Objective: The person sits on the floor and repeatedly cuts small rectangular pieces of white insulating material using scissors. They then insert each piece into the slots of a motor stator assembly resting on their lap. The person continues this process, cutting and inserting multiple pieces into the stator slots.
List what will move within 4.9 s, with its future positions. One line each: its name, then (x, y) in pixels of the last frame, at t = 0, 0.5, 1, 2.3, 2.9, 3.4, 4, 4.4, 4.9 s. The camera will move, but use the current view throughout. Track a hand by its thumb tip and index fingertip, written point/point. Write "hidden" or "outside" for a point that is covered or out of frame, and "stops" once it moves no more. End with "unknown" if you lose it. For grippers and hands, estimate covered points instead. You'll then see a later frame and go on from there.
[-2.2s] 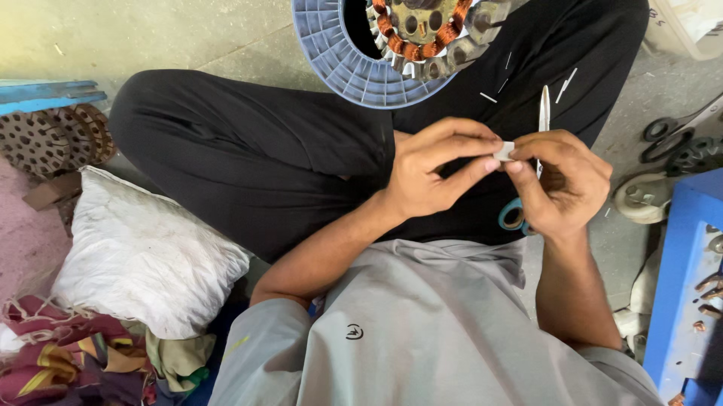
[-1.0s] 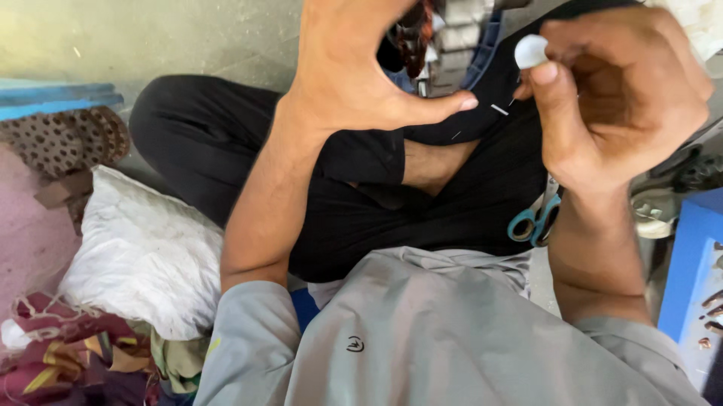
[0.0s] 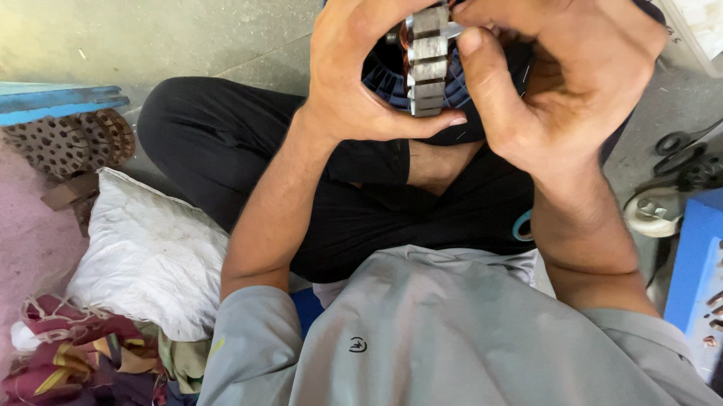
motor stator with copper windings: (428, 50) (442, 50) (448, 40) (460, 51) (460, 51) (460, 51) (460, 51) (460, 51) (443, 31)
small white insulation piece: (452, 30) (554, 46) (536, 102) (524, 171) (512, 183) (531, 185) (514, 184) (507, 157) (480, 18)
left hand: (458, 107)/(426, 3) (450, 106)/(435, 10) (457, 103)/outside (492, 188)/(519, 196) (493, 182)/(488, 179) (503, 199)/(510, 188) (504, 192)/(501, 187) (483, 161)/(495, 163) (456, 119)/outside
right hand: (485, 24)/(479, 21) (497, 43)/(501, 23) (542, 100)/(568, 65) (532, 172)/(557, 166) (522, 182)/(542, 170) (526, 187)/(557, 172) (514, 186)/(537, 174) (510, 143)/(539, 120) (518, 30)/(518, 11)

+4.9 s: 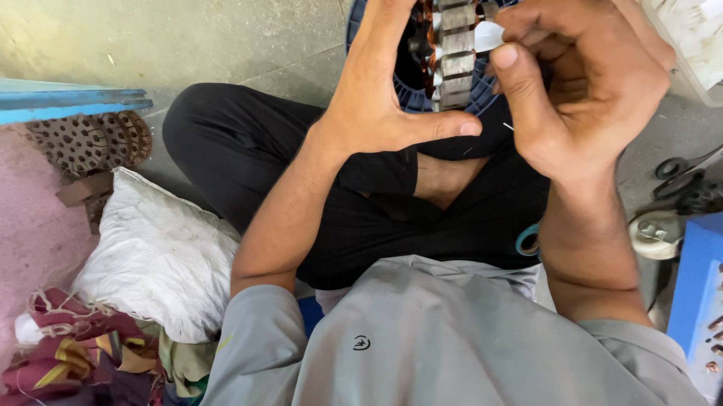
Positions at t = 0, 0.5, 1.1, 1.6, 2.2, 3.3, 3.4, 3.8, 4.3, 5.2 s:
motor stator with copper windings: (455, 45) (449, 43) (453, 40) (451, 41) (455, 43) (460, 54) (465, 58) (477, 81) stops
teal-handled scissors: (529, 239) (529, 239) (529, 239) (529, 239) (529, 239) (529, 239) (529, 239) (529, 239) (529, 239) (573, 206)
small white insulation piece: (488, 36) (472, 29) (474, 18) (460, 25) (460, 27) hidden hidden hidden hidden hidden
left hand: (463, 127)/outside (461, 124)/outside (458, 117)/outside (458, 118)/outside (463, 119)/outside (469, 136)/outside (477, 140)/outside (502, 212)/(492, 189) (551, 213)/(557, 188) (531, 181)/(538, 164)
right hand: (521, 47)/(521, 31) (506, 37)/(506, 22) (492, 39)/(508, 11) (492, 29)/(498, 18) (487, 30)/(497, 14) unknown

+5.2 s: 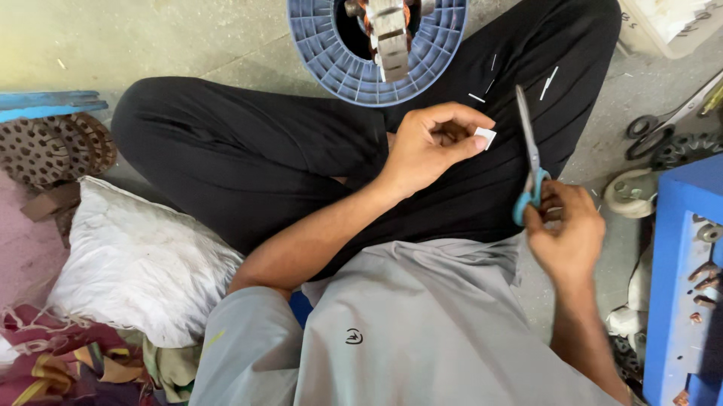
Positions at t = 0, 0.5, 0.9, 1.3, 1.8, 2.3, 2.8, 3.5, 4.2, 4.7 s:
teal-handled scissors: (534, 164) (490, 194) (506, 184) (508, 183) (483, 188) (482, 187) (529, 158) (490, 181) stops
small white insulation piece: (485, 138) (467, 119) (463, 118) (468, 124) (468, 118) (467, 119) (470, 121) (503, 149) (506, 141) (500, 129)
left hand: (484, 141)/(489, 123) (469, 122)/(470, 108) (467, 123)/(472, 102) (467, 120)/(465, 109) (469, 122)/(464, 109) (467, 124)/(464, 111) (469, 123)/(476, 106) (495, 155)/(494, 144) (495, 151)/(493, 143) (480, 140)/(492, 133)
right hand: (525, 209)/(543, 187) (477, 239)/(478, 220) (483, 229)/(484, 216) (486, 230)/(488, 214) (471, 234)/(475, 216) (472, 235)/(476, 217) (514, 201)/(547, 192) (516, 154)/(523, 150) (508, 145)/(513, 141) (504, 127)/(518, 109)

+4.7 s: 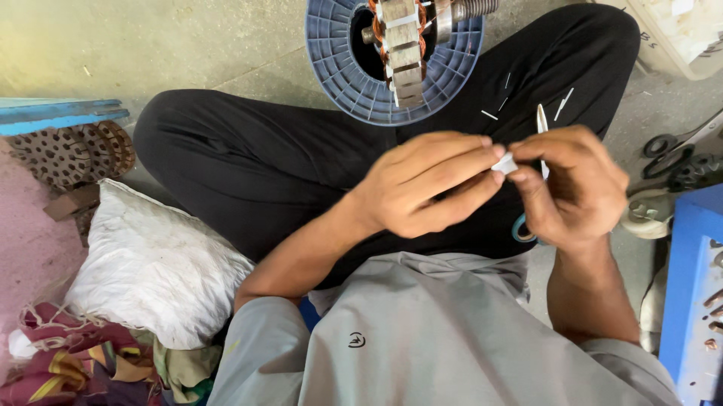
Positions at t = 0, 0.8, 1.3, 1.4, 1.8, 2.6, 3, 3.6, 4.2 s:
motor stator with copper windings: (403, 34) (384, 46) (381, 42) (387, 41) (389, 41) (389, 43) (385, 43) (382, 49) (384, 42)
small white insulation piece: (505, 164) (406, 37) (387, 33) (386, 31) (390, 30) (386, 36) (375, 38) hidden hidden
left hand: (484, 175)/(495, 171) (402, 105)/outside (405, 104)/outside (404, 104)/outside (402, 107)/outside (406, 105)/outside (407, 107)/outside (408, 110)/outside (407, 111)/outside
right hand: (510, 159)/(524, 142) (430, 40)/(439, 25) (422, 27)/(415, 27) (422, 26)/(411, 23) (416, 39)/(428, 12) (414, 29)/(423, 24) (397, 40)/(406, 26) (402, 47)/(399, 45) (402, 49)/(404, 35)

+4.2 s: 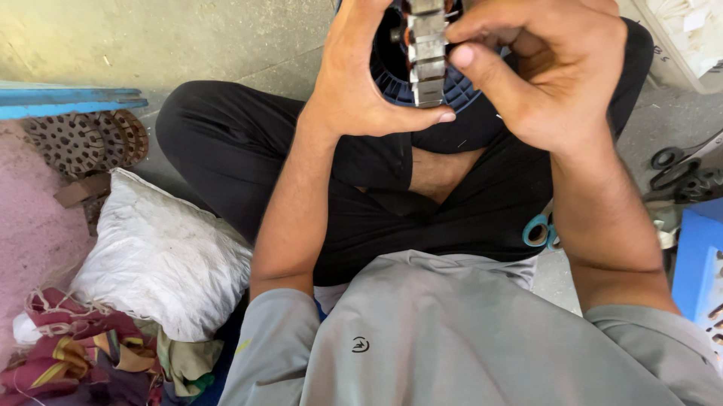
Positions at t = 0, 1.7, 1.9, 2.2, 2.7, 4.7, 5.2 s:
motor stator with copper windings: (427, 39) (438, 52) (436, 51) (431, 68) stops
left hand: (445, 108)/outside (437, 101)/outside (437, 123)/outside (444, 142)/(392, 3) (544, 215)/(557, 180) (508, 135)/(510, 128) (509, 137)/(510, 130)
right hand: (458, 43)/(463, 29) (541, 67)/(544, 49) unknown

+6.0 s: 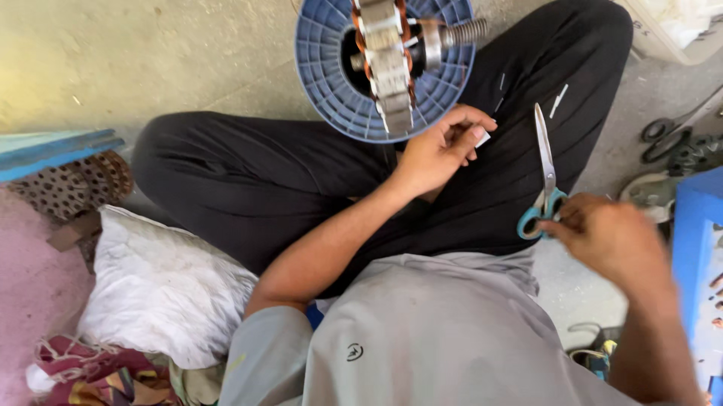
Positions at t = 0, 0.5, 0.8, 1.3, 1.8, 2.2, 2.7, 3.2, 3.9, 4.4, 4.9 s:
teal-handled scissors: (549, 180) (555, 185) (519, 198) (490, 199) (490, 201) (529, 202) (508, 195) (503, 196) (504, 195) (526, 189) (526, 192)
small white insulation piece: (482, 139) (482, 139) (475, 136) (474, 137) (472, 139) (473, 142) (485, 152) (486, 154) (488, 158) (488, 154) (479, 153)
left hand: (485, 132)/(493, 126) (480, 142)/(478, 128) (475, 138)/(475, 126) (473, 137)/(469, 127) (473, 139)/(470, 130) (475, 141)/(472, 134) (486, 152)/(484, 142) (487, 156)/(487, 137) (490, 160)/(489, 145) (490, 157)/(493, 147) (484, 156)/(490, 135)
right hand: (542, 223)/(566, 218) (546, 234)/(549, 212) (503, 251)/(500, 227) (476, 245)/(481, 232) (479, 248)/(483, 235) (507, 247)/(507, 234) (504, 251)/(495, 237) (502, 250)/(493, 238) (496, 246)/(492, 236) (512, 237)/(507, 229) (513, 240)/(507, 230)

